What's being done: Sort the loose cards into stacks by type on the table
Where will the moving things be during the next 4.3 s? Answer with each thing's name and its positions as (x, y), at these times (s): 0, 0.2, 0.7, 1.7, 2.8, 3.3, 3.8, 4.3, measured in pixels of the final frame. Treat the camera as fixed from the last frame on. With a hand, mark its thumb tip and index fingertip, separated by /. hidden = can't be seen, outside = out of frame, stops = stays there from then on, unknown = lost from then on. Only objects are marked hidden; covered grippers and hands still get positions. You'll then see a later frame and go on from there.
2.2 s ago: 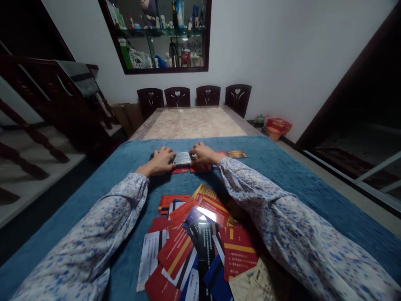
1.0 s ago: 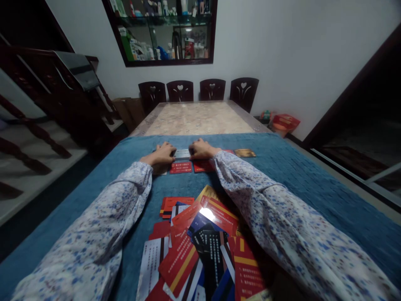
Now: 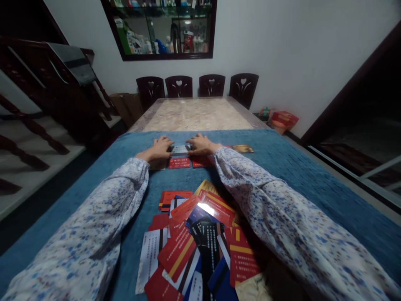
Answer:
lavender-white card with black stripe: hidden hidden hidden (255, 197) (253, 192) (246, 187) (245, 186) (244, 180)
left hand: (171, 154)/(176, 145) (171, 152)/(176, 144) (182, 153)/(182, 154) (228, 178)/(230, 180) (258, 210)/(258, 201) (244, 198)/(242, 195) (241, 194)/(238, 192) (238, 181)/(234, 187)
right hand: (187, 157)/(185, 144) (189, 152)/(186, 144) (202, 150)/(198, 151) (248, 169)/(242, 170) (257, 190)/(250, 188) (257, 193)/(249, 186) (255, 192)/(249, 186) (256, 181)/(248, 182)

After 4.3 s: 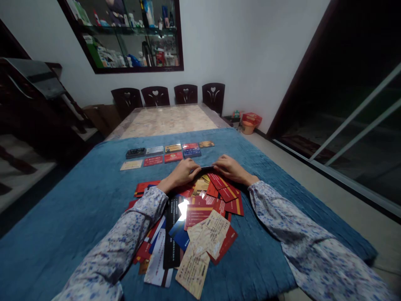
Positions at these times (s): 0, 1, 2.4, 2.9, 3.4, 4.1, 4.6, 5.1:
lavender-white card with black stripe: (207, 169) (204, 164) (205, 163) (206, 163) (206, 163) (196, 163) (182, 162) (170, 159)
left hand: (200, 169)/(199, 175) (195, 166)/(202, 159) (196, 170)/(200, 157) (197, 170)/(199, 157) (198, 170)/(199, 160) (188, 171)/(189, 164) (173, 169)/(175, 161) (160, 166)/(163, 158)
right hand: (213, 167)/(210, 170) (214, 164)/(209, 160) (214, 167)/(207, 157) (214, 167)/(207, 156) (214, 167)/(207, 157) (205, 167)/(200, 159) (191, 165)/(188, 160) (178, 163)/(177, 158)

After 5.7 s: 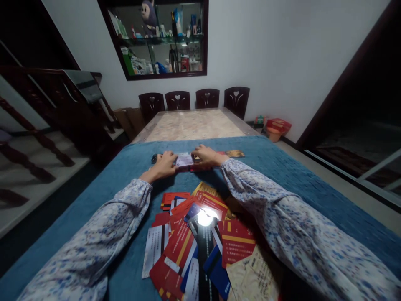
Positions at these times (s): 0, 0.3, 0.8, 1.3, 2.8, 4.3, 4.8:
left hand: (176, 167)/(179, 161) (173, 164)/(176, 159) (172, 162)/(175, 159) (172, 162)/(176, 158) (174, 158)/(176, 152) (222, 178)/(222, 180) (237, 190)/(242, 189)
right hand: (193, 166)/(193, 159) (189, 162)/(189, 157) (187, 161)/(188, 156) (188, 161)/(189, 157) (190, 156)/(189, 152) (234, 168)/(233, 168) (250, 178)/(248, 179)

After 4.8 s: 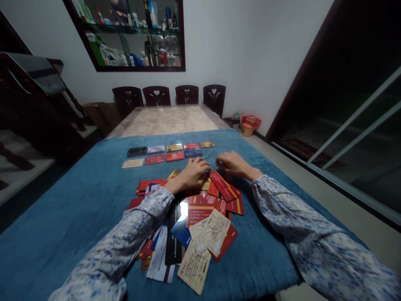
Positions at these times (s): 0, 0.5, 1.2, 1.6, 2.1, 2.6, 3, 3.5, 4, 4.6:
red card with white text: (222, 184) (222, 184) (214, 176) (213, 174) (211, 172) (210, 168) (208, 166) (208, 165) (209, 165) (208, 161)
left hand: (206, 174)/(210, 174) (207, 181)/(221, 178) (207, 178)/(208, 178) (206, 177)/(206, 179) (205, 174)/(205, 175) (201, 168)/(204, 170) (198, 165)/(204, 169) (197, 165)/(203, 167) stops
right hand: (217, 164)/(216, 166) (220, 170)/(219, 171) (217, 180)/(217, 177) (218, 177)/(215, 175) (217, 173)/(214, 173) (216, 167)/(214, 169) (217, 165)/(212, 165) (218, 166)/(212, 161) (216, 167)/(214, 169) (213, 158)/(210, 158)

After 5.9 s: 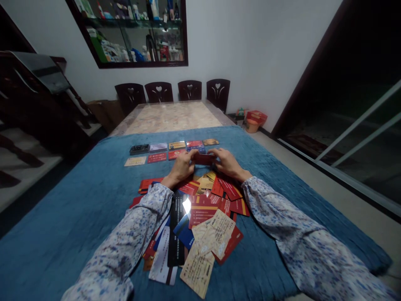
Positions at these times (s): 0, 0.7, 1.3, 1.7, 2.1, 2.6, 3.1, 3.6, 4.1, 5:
red card with white text: (204, 159) (202, 160) (202, 160) (203, 161) (200, 155) (195, 143) (192, 140) (193, 141) stops
left hand: (192, 162)/(199, 154) (192, 165)/(197, 157) (195, 167)/(197, 156) (195, 167)/(198, 160) (191, 162)/(193, 157) (188, 150)/(187, 148) (188, 145)/(186, 144) (187, 147)/(187, 146) stops
right hand: (212, 160)/(205, 154) (211, 164)/(205, 155) (211, 165)/(205, 153) (212, 166)/(207, 159) (209, 161)/(207, 157) (204, 148)/(202, 146) (202, 143)/(199, 142) (201, 146)/(200, 145) stops

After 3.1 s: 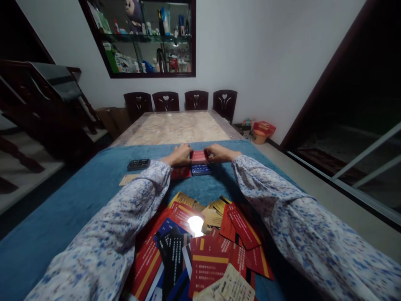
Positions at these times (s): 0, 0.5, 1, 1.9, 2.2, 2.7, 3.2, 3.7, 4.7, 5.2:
left hand: (193, 162)/(191, 159) (192, 162)/(191, 161) (191, 163)/(191, 163) (191, 163)/(193, 165) (190, 163)/(193, 164) (190, 163)/(193, 164) (189, 163)/(195, 163) (190, 160)/(195, 158) (209, 179)/(213, 183) (231, 205)/(230, 205)
right hand: (209, 159)/(205, 158) (208, 162)/(206, 160) (209, 162)/(205, 161) (207, 162)/(205, 161) (208, 161)/(204, 161) (208, 162)/(204, 160) (207, 163)/(203, 160) (207, 161)/(204, 159) (227, 166)/(223, 169) (236, 178)/(232, 180)

